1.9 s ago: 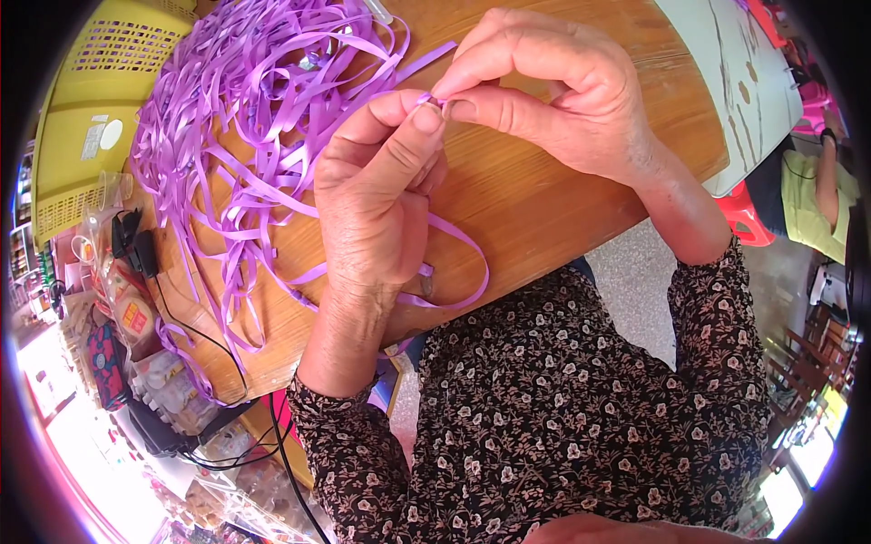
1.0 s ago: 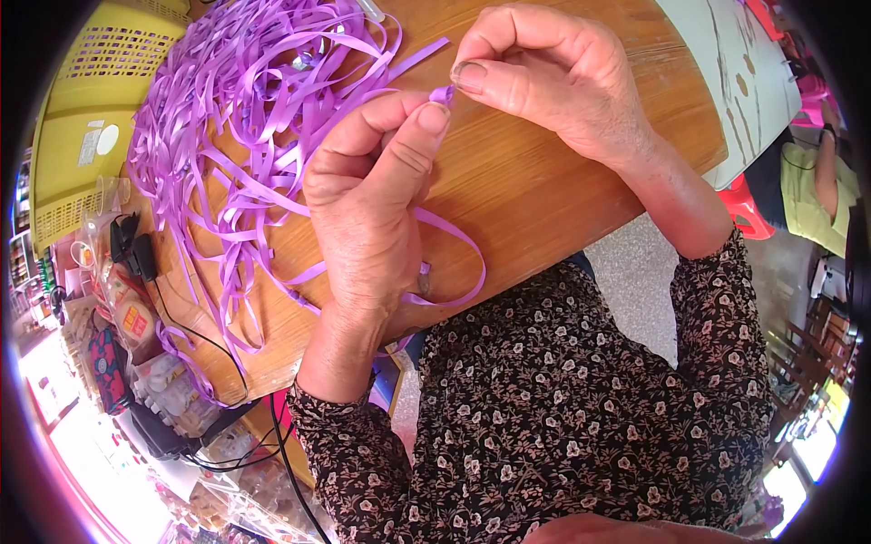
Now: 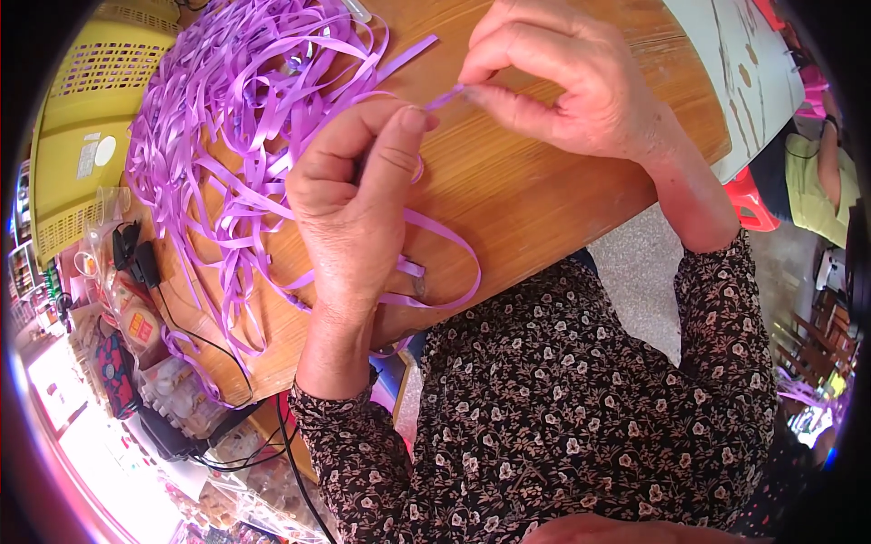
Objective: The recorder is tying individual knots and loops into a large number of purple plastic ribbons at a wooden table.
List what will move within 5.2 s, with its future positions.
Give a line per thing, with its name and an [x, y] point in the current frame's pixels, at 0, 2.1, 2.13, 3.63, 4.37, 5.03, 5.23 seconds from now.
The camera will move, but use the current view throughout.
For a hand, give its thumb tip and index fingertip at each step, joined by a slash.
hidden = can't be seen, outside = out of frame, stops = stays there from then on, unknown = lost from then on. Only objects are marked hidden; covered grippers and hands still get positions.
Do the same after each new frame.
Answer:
purple ribbon: [441, 99] [337, 98] [335, 98] [408, 22] [397, 72] [404, 58] [402, 57]
left hand: [405, 115]/[419, 114] [307, 130]/[318, 105] [304, 129]/[316, 111] [353, 55]/[348, 42] [381, 87]/[384, 69] [367, 77]/[367, 61] [363, 78]/[360, 62]
right hand: [484, 60]/[487, 59] [365, 108]/[347, 75] [372, 98]/[355, 64] outside [431, 84]/[401, 63] [471, 22]/outside [443, 67]/[406, 38]

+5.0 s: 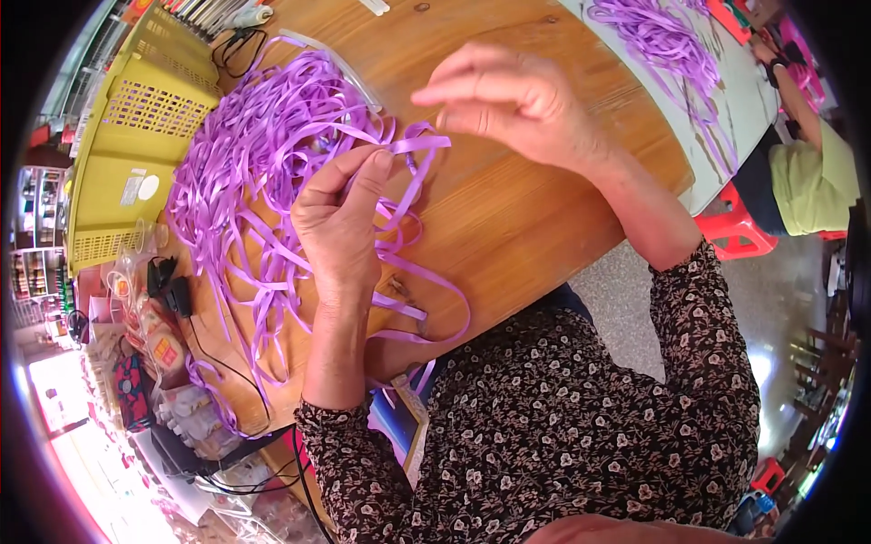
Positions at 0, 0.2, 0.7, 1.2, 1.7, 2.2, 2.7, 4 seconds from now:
purple ribbon: [406, 144] [403, 145] [398, 148] [395, 139] [391, 144] [398, 151] [402, 169] [420, 156]
left hand: [380, 160]/[379, 146] [376, 161]/[375, 148] [375, 158]/[375, 147] [384, 167]/[382, 154] [410, 167]/[406, 155] [394, 164]/[401, 159] [396, 170]/[405, 160] [422, 165]/[417, 158]
right hand: [449, 117]/[424, 96] [433, 152]/[405, 131] [437, 144]/[419, 136] [426, 155]/[393, 145] [424, 157]/[398, 147] [420, 159]/[404, 142] [434, 170]/[409, 162] [430, 149]/[429, 147]

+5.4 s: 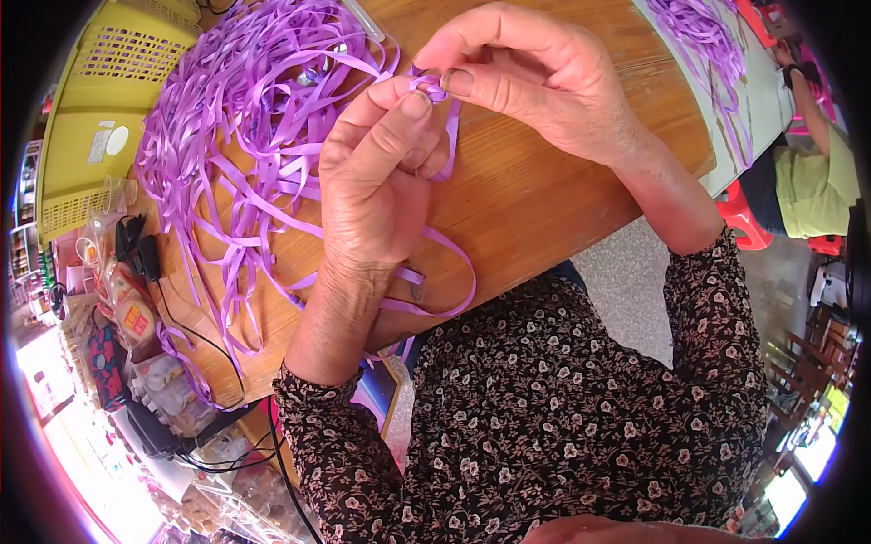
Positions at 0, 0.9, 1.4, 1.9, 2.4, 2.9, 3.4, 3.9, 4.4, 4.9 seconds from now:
purple ribbon: [429, 88] [430, 84] [447, 85] [442, 76] [439, 121] [409, 79] [425, 86] [401, 33] [407, 61] [393, 87]
left hand: [407, 100]/[422, 81] [420, 96]/[433, 81] [438, 104]/[436, 85] [434, 100]/[433, 84] [432, 99]/[438, 85] [383, 89]/[391, 80] [398, 93]/[408, 86] [359, 81]/[362, 67] [341, 91]/[342, 70] [349, 84]/[364, 64]
right hand: [455, 83]/[431, 69] [472, 83]/[461, 67] [482, 89]/[480, 86] [485, 61]/[477, 56] [465, 77]/[436, 62] [495, 56]/[471, 20] [470, 72]/[455, 56] outside unknown

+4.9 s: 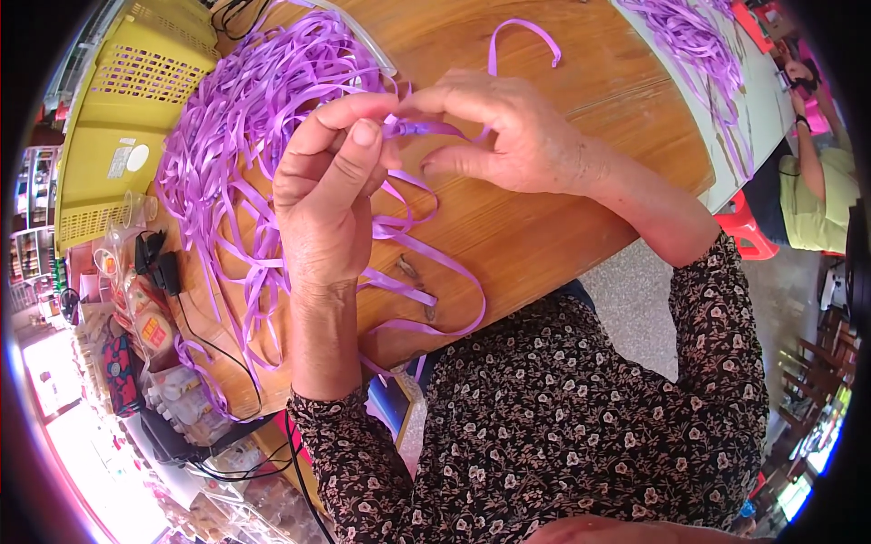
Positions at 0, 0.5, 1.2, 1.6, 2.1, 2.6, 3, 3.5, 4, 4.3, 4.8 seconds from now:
purple ribbon: [406, 128] [415, 127] [436, 86] [481, 70] [459, 78] [502, 143] [453, 187] [438, 182] [431, 187] [433, 187] [451, 182]
left hand: [366, 125]/[379, 106] [413, 141]/[406, 115] [299, 177]/[293, 160] [203, 277]/[199, 272] [167, 307]/[163, 288] [215, 209]/[225, 189] [362, 168]/[358, 132] [393, 162]/[379, 128] [397, 158]/[390, 135] stops
right hand: [430, 161]/[404, 111] [439, 134]/[417, 106] [536, 55]/[533, 47] [691, 36]/[688, 25] [715, 41]/[701, 27] [686, 41]/[673, 14] [466, 135]/[431, 89] [447, 144]/[423, 114] [451, 151]/[428, 128] [448, 151]/[425, 124] [457, 122]/[430, 104]

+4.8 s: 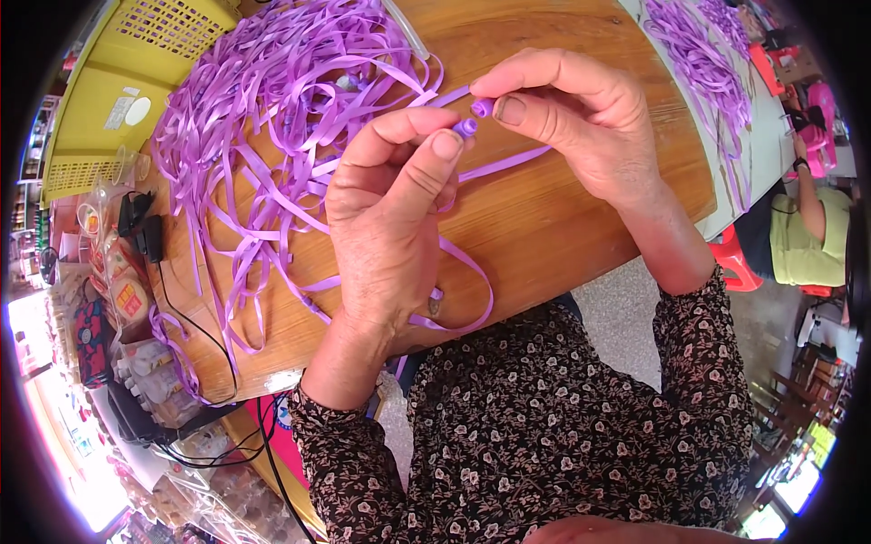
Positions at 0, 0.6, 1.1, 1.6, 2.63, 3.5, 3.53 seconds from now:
left hand: [443, 135]/[441, 111] [442, 138]/[437, 116] [451, 147]/[449, 131] [457, 148]/[456, 139] [460, 152]/[459, 136] [484, 181]/[472, 168] [485, 182]/[473, 169]
right hand: [504, 111]/[482, 87] [496, 121]/[477, 108] [494, 139]/[474, 127] [511, 139]/[485, 121] [509, 132]/[491, 97] [498, 162]/[505, 138] [498, 161]/[507, 139]

